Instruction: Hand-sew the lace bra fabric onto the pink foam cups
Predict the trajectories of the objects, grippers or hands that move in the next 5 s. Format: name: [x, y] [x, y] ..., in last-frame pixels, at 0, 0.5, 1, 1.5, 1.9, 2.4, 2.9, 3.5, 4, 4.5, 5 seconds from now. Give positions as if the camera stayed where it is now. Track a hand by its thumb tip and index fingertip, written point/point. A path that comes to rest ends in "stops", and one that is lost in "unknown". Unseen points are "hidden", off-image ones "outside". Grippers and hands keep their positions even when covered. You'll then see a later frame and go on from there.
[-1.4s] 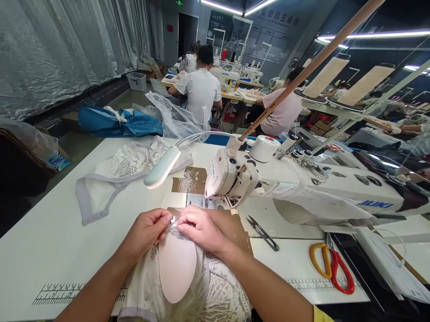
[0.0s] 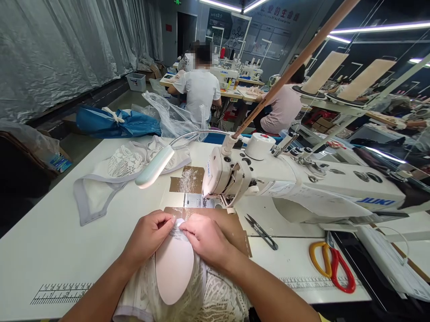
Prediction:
left hand: [174, 220]/[176, 229] [176, 220]/[179, 222] [172, 234]/[176, 241] [167, 247]/[169, 256] [158, 263]/[163, 273] [149, 267]/[151, 278] [161, 279]/[174, 274] [171, 259]/[174, 262] [170, 256]/[167, 273] [172, 262]/[172, 275] [167, 278]/[178, 270]
right hand: [186, 231]/[180, 238] [183, 226]/[185, 233] [184, 225]/[185, 234] [184, 227]/[185, 234] [184, 227]/[185, 234] [184, 226]/[186, 233] [184, 227]/[185, 232] [187, 229]/[185, 232] [179, 223]/[183, 226] [183, 228]/[177, 224] [181, 226]/[178, 224]

